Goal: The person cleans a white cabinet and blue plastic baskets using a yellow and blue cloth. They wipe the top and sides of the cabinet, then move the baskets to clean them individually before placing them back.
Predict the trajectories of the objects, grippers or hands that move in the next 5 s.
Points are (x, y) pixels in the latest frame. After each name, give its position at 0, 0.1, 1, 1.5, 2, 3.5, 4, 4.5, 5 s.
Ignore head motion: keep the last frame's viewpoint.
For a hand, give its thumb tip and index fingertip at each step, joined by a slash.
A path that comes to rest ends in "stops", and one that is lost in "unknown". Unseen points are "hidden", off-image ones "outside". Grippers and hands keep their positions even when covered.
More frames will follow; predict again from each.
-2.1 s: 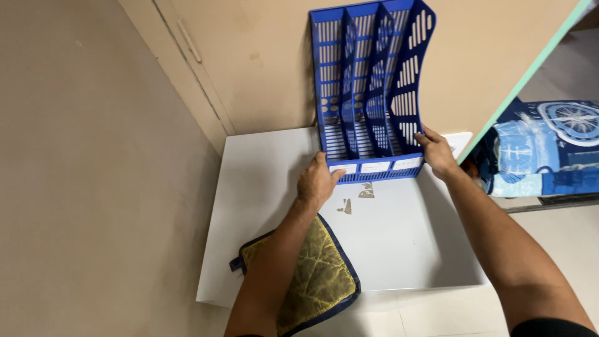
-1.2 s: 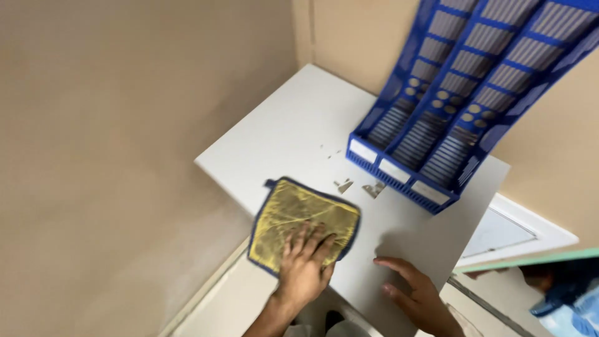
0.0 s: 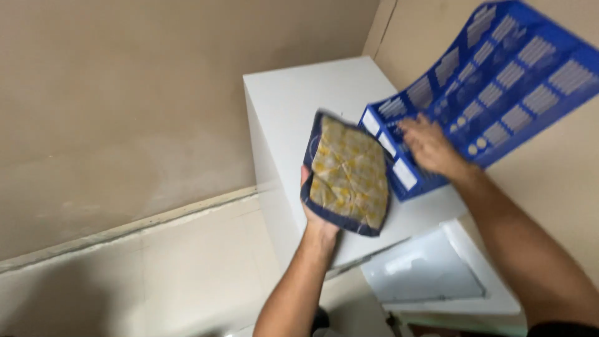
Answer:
blue plastic file basket with written labels: (473, 108) (478, 103) (500, 95) (449, 103) hidden hidden hidden hidden hidden
yellow cloth with blue border: (346, 174) (353, 172) (383, 153) (411, 198) (251, 300) outside stops
left hand: (300, 166)/(335, 148) (309, 169)/(344, 147) (401, 138)/(383, 133) (411, 206)/(411, 191) (235, 299)/(231, 279) outside outside outside outside
right hand: (407, 136)/(401, 124) (404, 145)/(399, 134) (408, 153)/(405, 148) (415, 128)/(409, 130) unknown

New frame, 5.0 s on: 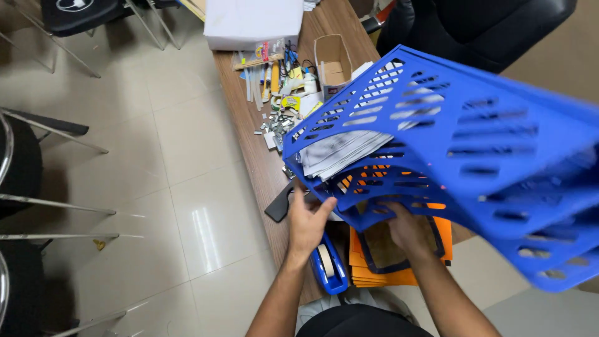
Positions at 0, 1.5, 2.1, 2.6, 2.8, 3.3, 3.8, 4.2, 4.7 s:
yellow cloth with blue border: (398, 243) (398, 243) (398, 243) (398, 243) (398, 243) (398, 243) (398, 243) (398, 243) (412, 209)
blue plastic file basket with blank labels: (431, 154) outside outside (590, 316) outside (586, 274) (560, 282) (574, 290) (582, 294)
bundle of white papers: (351, 145) (570, 282) (566, 286) (569, 262) outside (506, 187) (384, 157) (393, 156) (400, 148)
left hand: (329, 201)/(303, 177) (540, 282)/(540, 259) (527, 290)/(535, 260) (497, 261)/(514, 244) (510, 267)/(536, 256) (468, 203)/(464, 174) (365, 160)/(371, 145) (365, 160)/(367, 144) (391, 231)/(400, 215)
right hand: (387, 203)/(386, 192) outside outside outside/(510, 331) outside/(507, 326) (500, 320)/(495, 304) (493, 334)/(495, 319) outside/(505, 327) outside/(512, 325)

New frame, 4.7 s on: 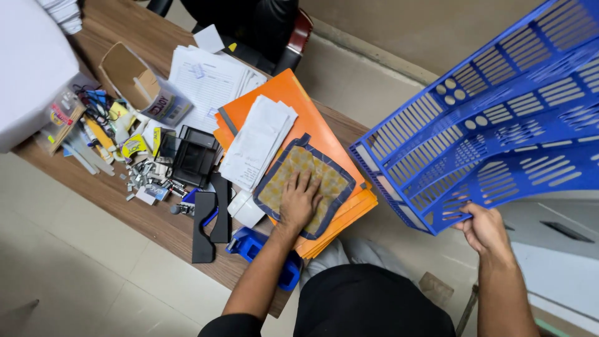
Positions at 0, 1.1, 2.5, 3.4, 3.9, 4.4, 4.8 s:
yellow cloth with blue border: (305, 187) (297, 161) outside outside outside outside outside
blue plastic file basket with blank labels: (487, 131) (521, 155) outside outside outside outside outside
left hand: (321, 198)/(318, 179) (282, 166)/(284, 157) (489, 63)/(511, 63) outside (583, 44)/(590, 60) (575, 81)/(582, 89) outside
right hand: (463, 207)/(458, 194) (481, 224)/(476, 210) outside outside (585, 124)/(596, 122) outside outside

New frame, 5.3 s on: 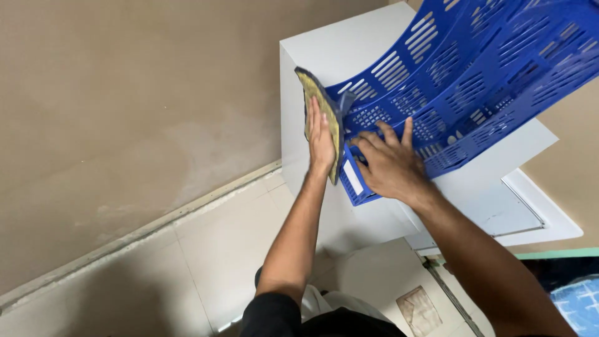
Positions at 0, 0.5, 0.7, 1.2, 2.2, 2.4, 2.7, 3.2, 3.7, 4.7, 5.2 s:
yellow cloth with blue border: (323, 122) (332, 110) (333, 140) (319, 110) (319, 167) (310, 159) (297, 143) (342, 79) (338, 56) (334, 96) (283, 106)
blue plastic file basket with blank labels: (449, 94) (462, 99) (458, 97) (448, 92) (410, 92) (401, 82) (401, 82) (430, 95) (422, 99) (411, 100) (409, 92)
left hand: (323, 116)/(314, 98) (335, 114)/(325, 91) (333, 131)/(327, 112) (317, 102)/(300, 80) (311, 152)/(316, 146) (299, 146)/(309, 144) (309, 137)/(319, 126) (357, 83)/(359, 52) (360, 65)/(361, 23) (345, 90)/(337, 60) (266, 102)/(266, 84)
right hand: (356, 162)/(355, 140) (358, 159)/(360, 136) (357, 160)/(357, 134) (362, 171)/(357, 151) (445, 162)/(462, 140) (452, 146)/(461, 136) (370, 120)/(371, 112) (390, 135)/(363, 138) (371, 141)/(356, 143) (366, 116)/(351, 113) (516, 117)/(534, 110)

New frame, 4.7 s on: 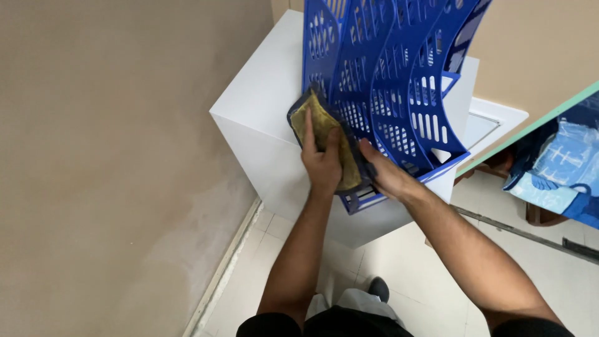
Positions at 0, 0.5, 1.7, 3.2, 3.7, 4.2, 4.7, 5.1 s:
yellow cloth with blue border: (328, 140) (286, 180) (365, 223) (229, 155) (379, 108) (293, 157) (368, 165) (333, 158)
blue plastic file basket with blank labels: (386, 98) (385, 95) (353, 91) (370, 83) (369, 75) (395, 89) (408, 64) (401, 55)
left hand: (335, 130)/(308, 106) (271, 187)/(256, 170) (345, 209)/(315, 199) (230, 172)/(193, 166) (435, 107)/(416, 75) (297, 141)/(262, 138) (416, 149)/(376, 139) (346, 151)/(324, 144)
right hand: (365, 138)/(342, 141) (498, 69)/(506, 54) outside (486, 59)/(476, 31) (476, 59)/(444, 61) (463, 25)/(471, 39) (463, 23)/(466, 29) (451, 3)/outside

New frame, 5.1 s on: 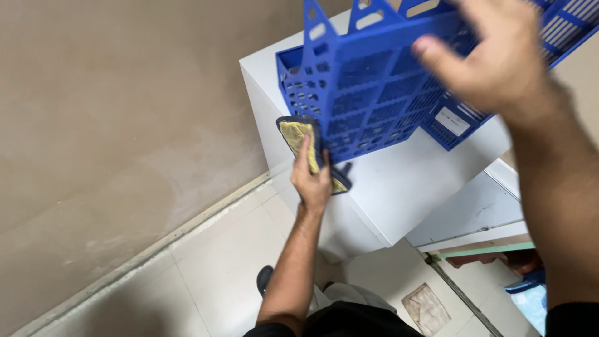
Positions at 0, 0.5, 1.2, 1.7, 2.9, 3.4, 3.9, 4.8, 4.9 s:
yellow cloth with blue border: (309, 150) (317, 81) (310, 73) (302, 118) (279, 172) (250, 161) (267, 92) (246, 137) (262, 150)
blue plastic file basket with blank labels: (374, 80) (378, 76) (372, 61) (356, 56) (357, 77) (371, 78) (366, 95) (330, 42) (339, 38)
left hand: (325, 151)/(307, 134) (377, 93)/(369, 64) (375, 77)/(352, 40) (337, 121)/(290, 97) (250, 153)/(255, 152) (232, 123)/(239, 135) (264, 49)/(272, 33) (234, 101)/(243, 89) (257, 117)/(267, 106)
right hand: (426, 51)/(438, 5) (467, 22)/(448, 30) (436, 35)/(426, 26) (437, 32)/(433, 21) (450, 40)/(439, 23) (466, 68)/(487, 22) (331, 151)/(356, 129) (348, 105)/(363, 99) (342, 112)/(348, 112)

